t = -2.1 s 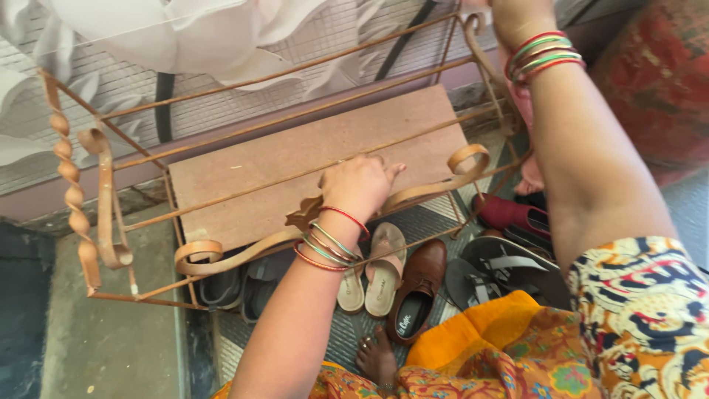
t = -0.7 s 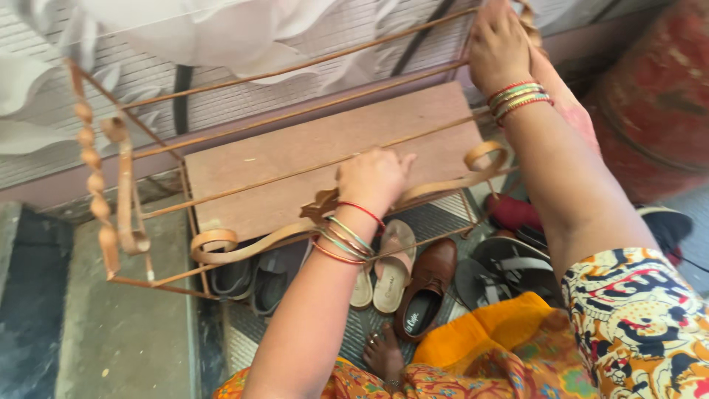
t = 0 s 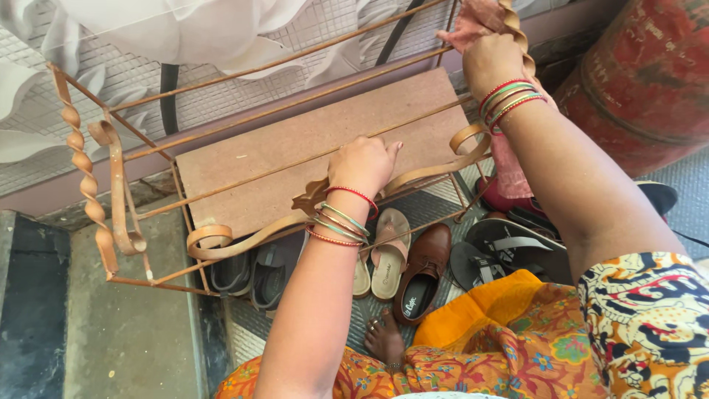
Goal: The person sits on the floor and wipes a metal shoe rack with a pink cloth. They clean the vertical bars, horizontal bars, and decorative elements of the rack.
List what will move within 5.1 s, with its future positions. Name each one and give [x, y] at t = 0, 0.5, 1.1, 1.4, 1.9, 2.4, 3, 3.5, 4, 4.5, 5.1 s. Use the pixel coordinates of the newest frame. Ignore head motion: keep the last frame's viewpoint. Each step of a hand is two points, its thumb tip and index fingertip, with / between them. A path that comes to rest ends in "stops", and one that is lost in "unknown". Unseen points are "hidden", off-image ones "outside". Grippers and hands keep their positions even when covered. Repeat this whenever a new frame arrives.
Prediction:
pink cloth: [493, 78] [475, 62] [485, 103] [484, 105] [481, 82] [499, 96] [555, 175] [522, 123] [509, 120] [536, 130] [476, 74]
left hand: [402, 145]/[381, 158] [401, 145]/[379, 154] [389, 138]/[374, 157] [391, 139]/[373, 159] [388, 137]/[374, 157] [390, 137]/[376, 157] [393, 139]/[377, 157] [394, 139]/[378, 156] stops
right hand: [479, 63]/[481, 61] [462, 33]/[463, 26] [480, 74]/[487, 62] [466, 52]/[458, 38] [464, 58]/[464, 47] [493, 108]/[500, 101] [597, 151]/[599, 162] [516, 99]/[516, 104] [512, 104]/[511, 103] [532, 93]/[531, 87] [504, 42]/[487, 41]

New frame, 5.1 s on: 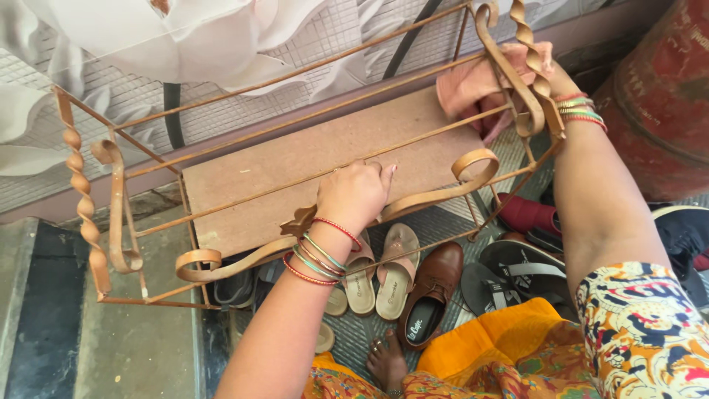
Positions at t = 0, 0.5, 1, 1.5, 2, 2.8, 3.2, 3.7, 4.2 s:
pink cloth: [487, 86] [506, 111] [494, 111] [555, 99] [511, 83] [585, 128] [552, 156] [530, 194] [478, 187]
right hand: [517, 52]/[500, 50] [516, 51]/[509, 53] [521, 99]/[524, 105] [572, 67]/[566, 55] [536, 89]/[533, 89] [598, 66]/[595, 63] [583, 147]/[576, 137] [502, 171]/[502, 158] [484, 182]/[496, 167]

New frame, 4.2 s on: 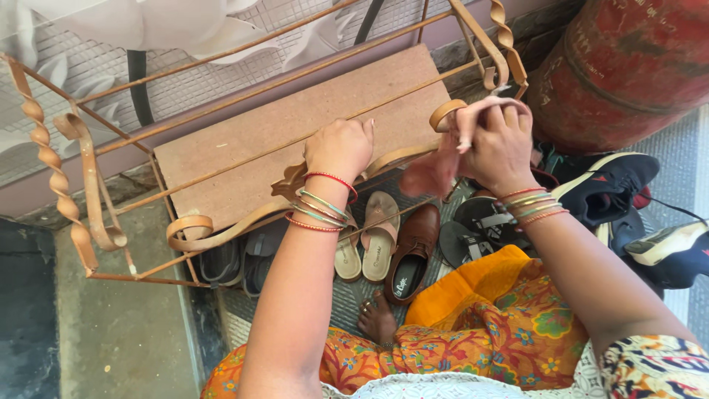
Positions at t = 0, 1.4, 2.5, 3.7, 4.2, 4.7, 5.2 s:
pink cloth: [456, 144] [385, 183] [427, 182] [396, 205] [393, 187] [436, 181] [430, 191]
left hand: [371, 122]/[357, 141] [372, 121]/[359, 138] [374, 118]/[360, 137] [382, 154]/[399, 147] [366, 132]/[375, 126] [398, 123]/[403, 114] [404, 134]/[407, 129]
right hand: [461, 139]/[472, 123] [384, 183]/[386, 167] [426, 182]/[418, 162] [394, 156]/[387, 166] [389, 186]/[381, 184] [456, 161]/[448, 171] [459, 163]/[464, 165]

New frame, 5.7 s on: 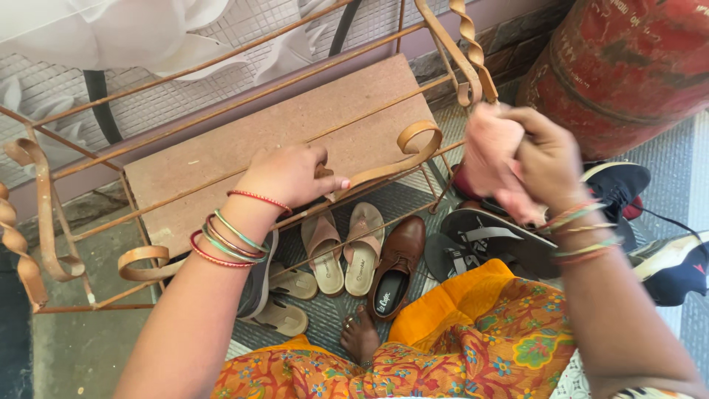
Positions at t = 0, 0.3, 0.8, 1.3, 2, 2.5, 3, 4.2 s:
pink cloth: [496, 161] [458, 141] [452, 147] [454, 43] [259, 125] [104, 209] [133, 253] [123, 253]
left hand: [344, 186]/[316, 174] [344, 178]/[321, 170] [347, 174]/[324, 165] [150, 184]/[83, 167] [7, 247]/[38, 236] [18, 250]/[19, 238] [18, 247]/[25, 233] [69, 255]/[71, 239]
right hand: [504, 135]/[492, 116] [438, 137]/[434, 116] [453, 159]/[454, 134] [480, 2]/outside [164, 128]/[211, 127] [120, 222]/[96, 228] [93, 240]/[91, 234] [104, 251]/[84, 249]

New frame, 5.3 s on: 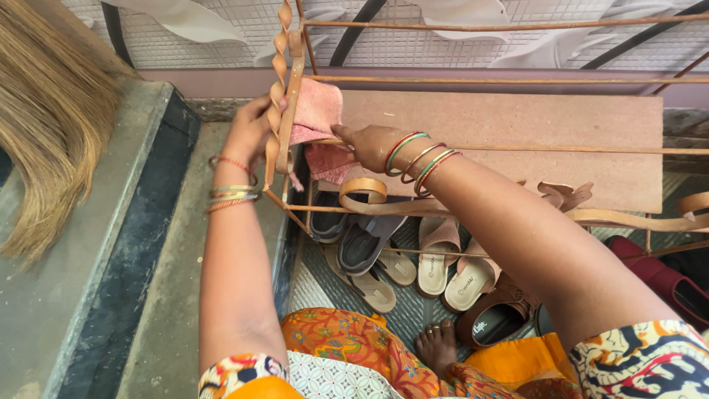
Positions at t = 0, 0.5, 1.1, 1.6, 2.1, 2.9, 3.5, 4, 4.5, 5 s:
pink cloth: [318, 124] [313, 134] [226, 175] [280, 102] [280, 111] [267, 109] [277, 103] [276, 180] [276, 175] [276, 173]
left hand: [282, 105]/[281, 98] [281, 120]/[290, 122] [198, 170]/[189, 173] [275, 74]/[265, 66] [293, 118]/[293, 108] [293, 109]/[270, 108] [293, 104]/[273, 95] [275, 176]/[264, 171] [274, 145]/[263, 150] [271, 144]/[263, 146]
right hand: [355, 154]/[334, 122] [368, 153]/[335, 132] [366, 147]/[344, 122] [362, 148]/[348, 125] [368, 146]/[349, 131] [365, 144]/[350, 134] [367, 141]/[354, 137] [364, 139]/[355, 136] [365, 141]/[355, 139] [350, 145]/[357, 142]

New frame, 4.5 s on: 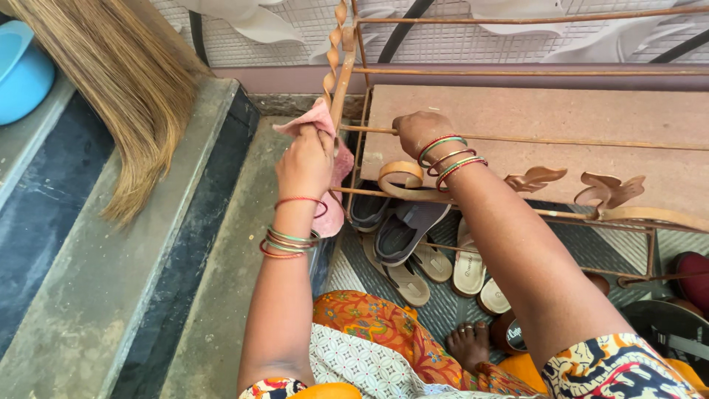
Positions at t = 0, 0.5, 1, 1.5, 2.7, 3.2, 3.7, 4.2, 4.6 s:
pink cloth: [325, 161] [325, 158] [341, 84] [342, 82] [343, 57] [329, 47] [340, 14] [335, 57] [310, 127]
left hand: [324, 132]/[314, 138] [322, 130]/[315, 133] [321, 34]/[336, 39] [331, 65]/[331, 72] [340, 16]/[342, 23] [328, 17]/[326, 18] [345, 22]/outside [337, 40]/[324, 38] [299, 141]/[297, 124]
right hand: [409, 133]/[399, 131] [395, 136]/[400, 134] [431, 157]/[421, 121] [481, 165]/[495, 168] [487, 165]/[498, 174] [483, 165]/[499, 176] [484, 162]/[498, 172] [484, 163]/[494, 172] [484, 163]/[492, 169]

